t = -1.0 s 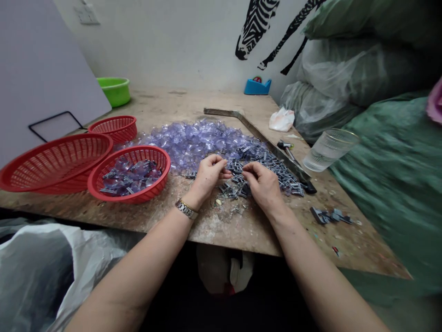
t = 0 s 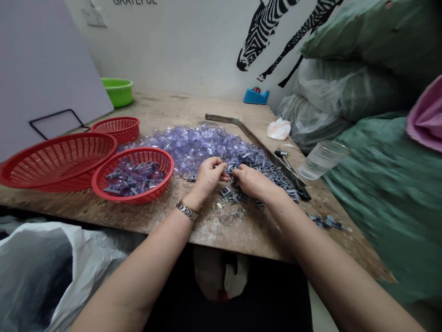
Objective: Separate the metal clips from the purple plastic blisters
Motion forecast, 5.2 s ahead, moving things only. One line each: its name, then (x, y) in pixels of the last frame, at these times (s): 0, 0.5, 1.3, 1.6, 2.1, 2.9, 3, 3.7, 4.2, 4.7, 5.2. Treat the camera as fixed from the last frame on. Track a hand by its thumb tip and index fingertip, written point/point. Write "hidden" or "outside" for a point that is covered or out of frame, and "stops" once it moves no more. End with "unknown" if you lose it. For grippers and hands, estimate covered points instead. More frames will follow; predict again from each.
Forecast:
purple plastic blister with grey clip: (227, 171) (227, 170) (237, 176) (239, 176) (239, 176) (241, 172) (241, 172) (241, 174) (244, 172) (244, 173) (214, 144)
left hand: (228, 164)/(225, 168) (229, 166)/(226, 169) (237, 174)/(235, 177) (237, 175)/(234, 180) (236, 177)/(236, 185) (237, 175)/(238, 178) (237, 176)/(238, 179) (244, 180)/(237, 184) (243, 176)/(237, 180) (241, 178)/(237, 183) (219, 148)/(217, 154)
right hand: (238, 181)/(234, 181) (241, 185)/(240, 184) (244, 175)/(247, 175) (243, 176)/(245, 180) (243, 179)/(244, 184) (240, 176)/(240, 173) (240, 176)/(240, 173) (243, 178)/(244, 181) (243, 175)/(247, 171) (246, 175)/(246, 176) (250, 172)/(252, 165)

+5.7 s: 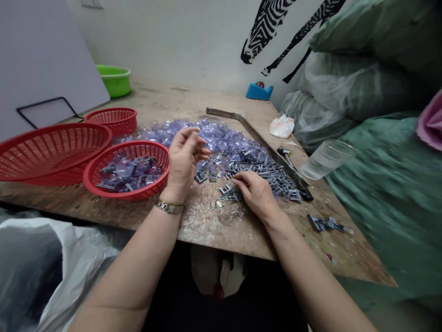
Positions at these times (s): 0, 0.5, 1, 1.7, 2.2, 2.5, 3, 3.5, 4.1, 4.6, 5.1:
purple plastic blister with grey clip: hidden hidden (235, 171) (237, 179) (226, 168) (224, 170) (224, 170) (224, 172) (233, 176) (240, 172) (242, 174)
left hand: (197, 135)/(202, 136) (224, 169)/(225, 173) (235, 172)/(232, 172) (240, 173)/(237, 180) (229, 166)/(226, 171) (225, 164)/(223, 168) (226, 165)/(223, 169) (225, 166)/(223, 168) (233, 172)/(229, 173) (240, 168)/(232, 171) (244, 170)/(237, 173)
right hand: (237, 181)/(233, 182) (237, 182)/(234, 184) (242, 177)/(236, 168) (239, 180)/(245, 179) (237, 183)/(234, 181) (228, 190)/(222, 189) (227, 191)/(226, 191) (236, 184)/(233, 189) (241, 178)/(243, 179) (240, 175)/(245, 172) (242, 176)/(246, 178)

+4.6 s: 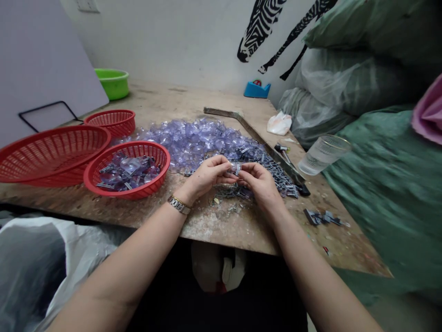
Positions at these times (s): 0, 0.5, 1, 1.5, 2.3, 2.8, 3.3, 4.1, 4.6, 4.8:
left hand: (235, 165)/(228, 168) (239, 166)/(232, 170) (234, 166)/(230, 170) (241, 169)/(235, 175) (233, 170)/(231, 173) (234, 170)/(231, 177) (234, 173)/(231, 181) (233, 169)/(232, 176) (237, 173)/(233, 178) (237, 174)/(233, 179)
right hand: (236, 172)/(241, 169) (237, 173)/(242, 175) (240, 171)/(241, 173) (241, 172)/(243, 175) (240, 170)/(244, 174) (240, 171)/(242, 176) (241, 173)/(242, 179) (236, 172)/(237, 170) (239, 174)/(238, 171) (238, 175)/(239, 173)

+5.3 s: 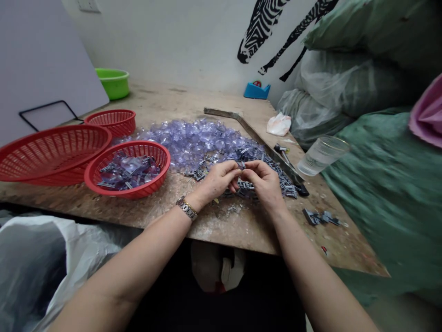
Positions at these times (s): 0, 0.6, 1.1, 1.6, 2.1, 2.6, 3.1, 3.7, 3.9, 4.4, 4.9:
purple plastic blister with grey clip: (241, 165) (241, 168) (241, 167) (241, 167) (238, 167) (107, 143) (94, 171) stops
small grey clip: hidden hidden hidden hidden hidden hidden (237, 181) (241, 177) (241, 177) (244, 175) (257, 167)
left hand: (241, 172)/(237, 178) (238, 173)/(236, 178) (238, 171)/(236, 176) (238, 171)/(237, 177) (236, 165)/(234, 170) (125, 131)/(136, 132) (233, 187)/(234, 188) (241, 181)/(236, 188) (240, 182)/(235, 188) (233, 174)/(230, 180) (230, 153)/(234, 154)
right hand: (242, 171)/(244, 168) (242, 172)/(245, 173) (240, 171)/(244, 169) (241, 172)/(246, 170) (245, 169)/(248, 161) (239, 180)/(237, 182) (239, 183)/(239, 184) (242, 175)/(245, 178) (242, 177)/(240, 179) (246, 175)/(248, 178) (258, 168)/(258, 168)

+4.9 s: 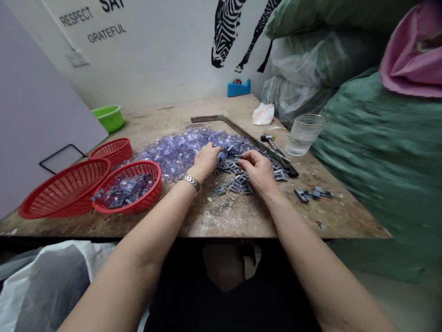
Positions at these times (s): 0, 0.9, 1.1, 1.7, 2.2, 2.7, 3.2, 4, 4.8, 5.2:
purple plastic blister: hidden hidden hidden hidden (217, 149) (230, 162) (231, 165) (226, 166) stops
small grey clip: (239, 160) (238, 158) (239, 159) (239, 159) (238, 157) (233, 162) (236, 162) (233, 162) (232, 164) (229, 164)
left hand: (215, 154)/(221, 153) (225, 159)/(220, 156) (224, 157)/(218, 154) (223, 157)/(219, 150) (219, 152)/(219, 156) (232, 159)/(227, 163) (230, 164)/(225, 166) (225, 165)/(220, 166) (230, 167)/(226, 170) (224, 166)/(222, 170)
right hand: (240, 161)/(240, 161) (239, 160)/(239, 162) (239, 160)/(240, 162) (238, 161)/(239, 163) (238, 161)/(240, 163) (232, 160)/(239, 161) (235, 158)/(241, 161) (232, 160)/(239, 163) stops

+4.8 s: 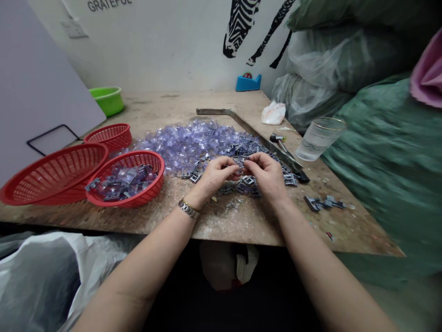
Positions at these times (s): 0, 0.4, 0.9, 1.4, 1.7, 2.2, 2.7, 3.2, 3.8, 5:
right hand: (244, 161)/(248, 164) (242, 162)/(247, 166) (241, 164)/(246, 167) (243, 166)/(245, 171) (242, 166)/(245, 170) (243, 165)/(242, 167) (238, 167)/(236, 162) (239, 169)/(238, 166) (242, 165)/(242, 164) (242, 165)/(245, 163)

